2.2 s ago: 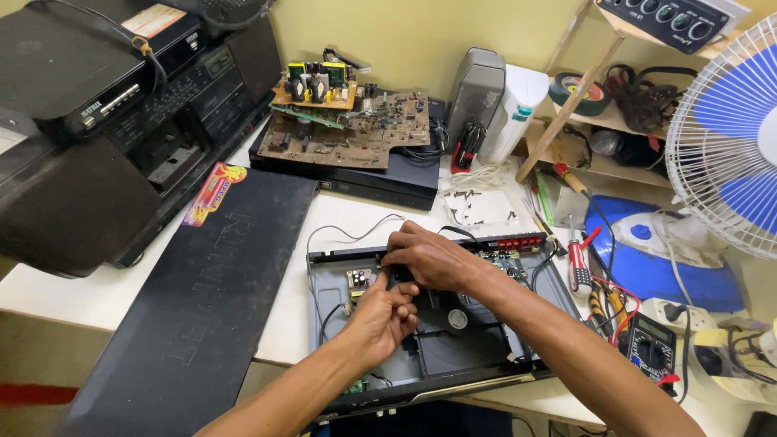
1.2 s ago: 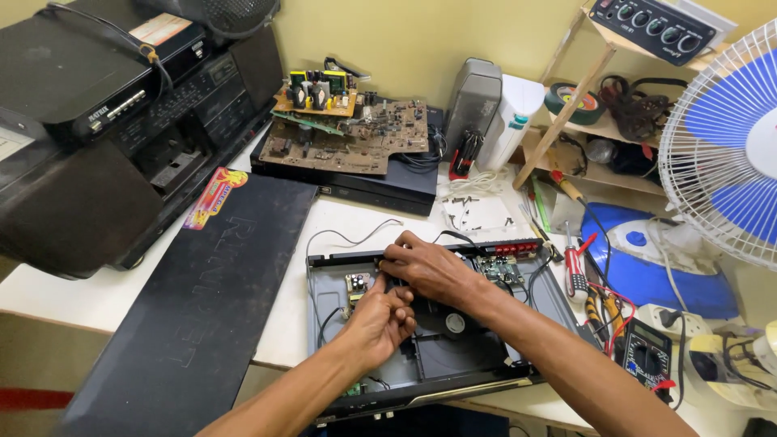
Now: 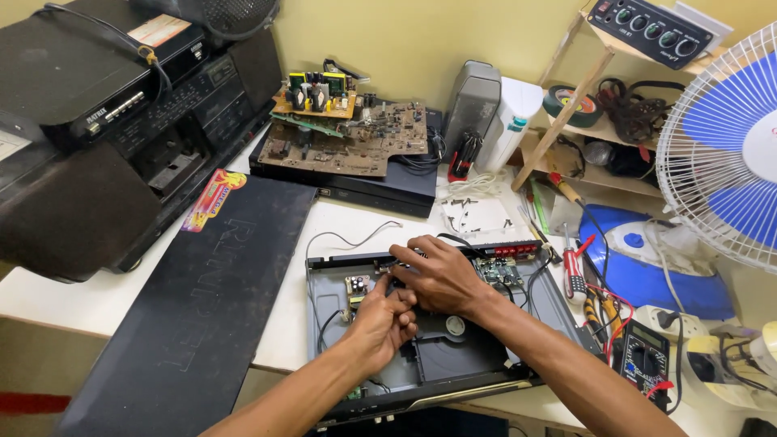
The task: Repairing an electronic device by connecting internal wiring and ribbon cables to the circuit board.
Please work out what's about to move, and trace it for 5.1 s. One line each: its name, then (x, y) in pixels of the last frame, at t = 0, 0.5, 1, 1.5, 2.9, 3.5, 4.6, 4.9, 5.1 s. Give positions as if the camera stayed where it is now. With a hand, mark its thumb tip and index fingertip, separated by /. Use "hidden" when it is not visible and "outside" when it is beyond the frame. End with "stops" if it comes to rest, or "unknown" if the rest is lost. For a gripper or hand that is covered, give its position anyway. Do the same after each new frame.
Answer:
left hand: (407, 307)/(387, 270) (405, 305)/(383, 271) (405, 309)/(388, 269) (407, 308)/(383, 272) (409, 310)/(375, 279) (412, 310)/(383, 276) (412, 310)/(381, 279) (402, 283)/(403, 254) (418, 293)/(413, 281)
right hand: (403, 274)/(399, 271) (402, 274)/(394, 268) (396, 269)/(397, 270) (401, 274)/(392, 266) (397, 279)/(381, 270) (406, 273)/(392, 264) (413, 274)/(391, 264) (456, 262)/(453, 249) (457, 254)/(454, 250)

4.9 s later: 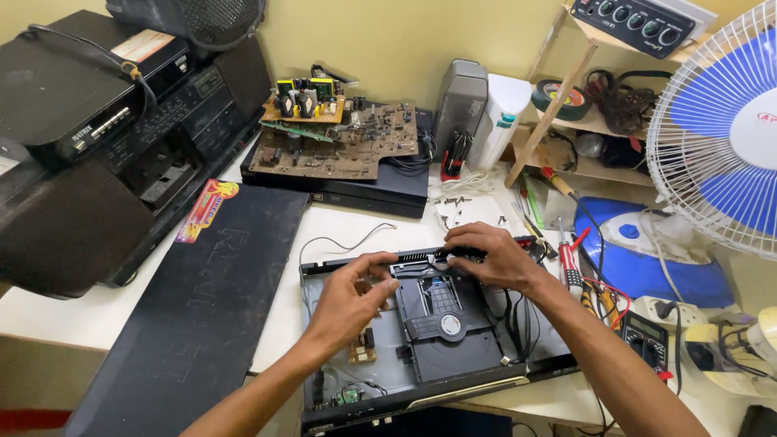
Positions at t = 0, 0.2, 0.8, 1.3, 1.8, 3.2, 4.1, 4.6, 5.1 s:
left hand: (393, 285)/(395, 255) (412, 294)/(406, 282) (392, 258)/(401, 257) (394, 258)/(392, 264) (439, 264)/(436, 256) (392, 266)/(394, 264) (376, 279)/(390, 261) (305, 295)/(315, 268) (305, 267)/(327, 253)
right hand: (450, 260)/(446, 248) (450, 252)/(447, 248) (455, 259)/(450, 255) (454, 255)/(452, 248) (460, 253)/(462, 245) (474, 257)/(466, 257) (530, 284)/(522, 259) (548, 327)/(544, 306) (545, 325)/(542, 311)

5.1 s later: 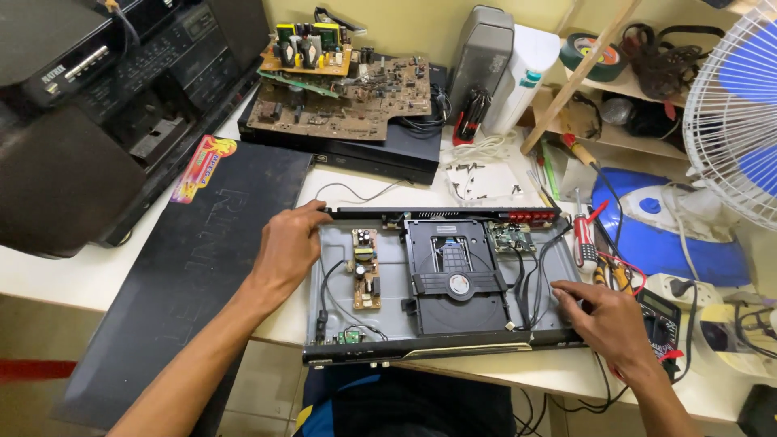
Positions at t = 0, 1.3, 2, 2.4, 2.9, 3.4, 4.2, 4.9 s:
short black power lead with white plug: (331, 269) (321, 279) (332, 273) (335, 274) (333, 286) (332, 290) (329, 284) (326, 286)
left hand: (308, 230)/(332, 216) (343, 273)/(351, 271) (354, 267)/(362, 262) (351, 267)/(364, 261) (355, 285)/(365, 278) (356, 290)/(364, 285) (333, 276)/(354, 275) (330, 275)/(354, 277)
right hand: (557, 298)/(554, 283) (404, 277)/(396, 271) (367, 274)/(365, 261) (363, 269)/(363, 260) (366, 294)/(360, 276) (366, 303)/(361, 289) stops

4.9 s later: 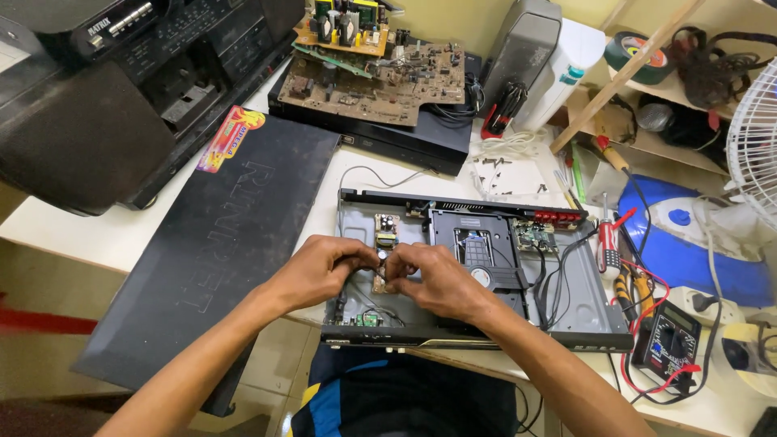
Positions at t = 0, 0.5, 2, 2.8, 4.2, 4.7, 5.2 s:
black wire harness with white connectors: (556, 282) (556, 282) (556, 282) (556, 282) (539, 188) (464, 190) (402, 181)
short black power lead with white plug: (373, 268) (371, 271) (378, 279) hidden hidden hidden (357, 272)
left hand: (357, 259)/(381, 263) (357, 267)/(380, 268) (380, 289)/(386, 279) (384, 295)/(387, 282) (433, 234)/(464, 252) (401, 252)/(421, 236) (370, 218)/(366, 214)
right hand: (392, 289)/(388, 280) (392, 294)/(386, 287) (390, 290)/(391, 278) (578, 323)/(566, 309) (542, 156)/(544, 150) (502, 173)/(514, 159) (457, 217)/(459, 199)

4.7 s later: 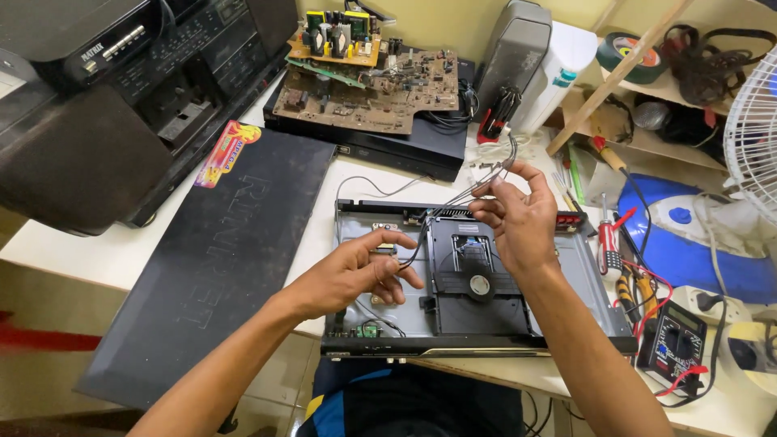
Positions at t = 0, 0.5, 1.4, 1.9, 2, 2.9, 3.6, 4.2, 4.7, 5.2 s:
black wire harness with white connectors: (459, 198) (398, 191) (399, 184) (388, 189) (390, 193) (415, 187) (435, 188) (437, 189) (440, 190) (446, 189)
left hand: (397, 262)/(418, 245) (366, 229)/(363, 224) (375, 221)/(372, 209) (376, 220)/(375, 208) (370, 219)/(372, 202) (367, 222)/(374, 197) (343, 246)/(367, 242) (343, 245)/(368, 236) (353, 233)/(367, 232) (368, 235)/(372, 230)
right hand: (496, 180)/(508, 165) (453, 225)/(455, 207) (423, 226)/(418, 203) (383, 219)/(381, 215) (400, 205)/(397, 201) (421, 191)/(416, 188) (377, 225)/(375, 225) (378, 228)/(378, 227) (382, 226)/(384, 229) (380, 226)/(378, 233)

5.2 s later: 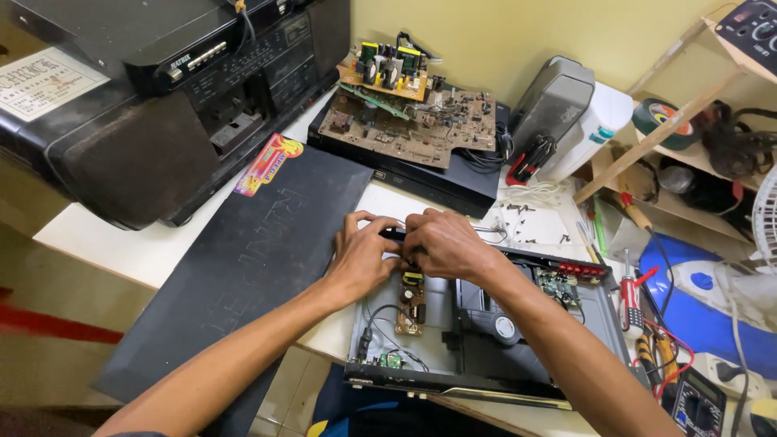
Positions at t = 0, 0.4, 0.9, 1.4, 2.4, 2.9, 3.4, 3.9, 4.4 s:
black wire harness with white connectors: (486, 228) (439, 227) (483, 241) (490, 237) (444, 207) (434, 207) stops
right hand: (414, 255)/(411, 262) (470, 235)/(455, 217) (547, 253)/(542, 246) (551, 259)/(543, 252) (449, 238)/(453, 238) (443, 241)/(448, 237) (436, 241)/(443, 235) (441, 238)/(448, 236) (444, 245)/(450, 240)

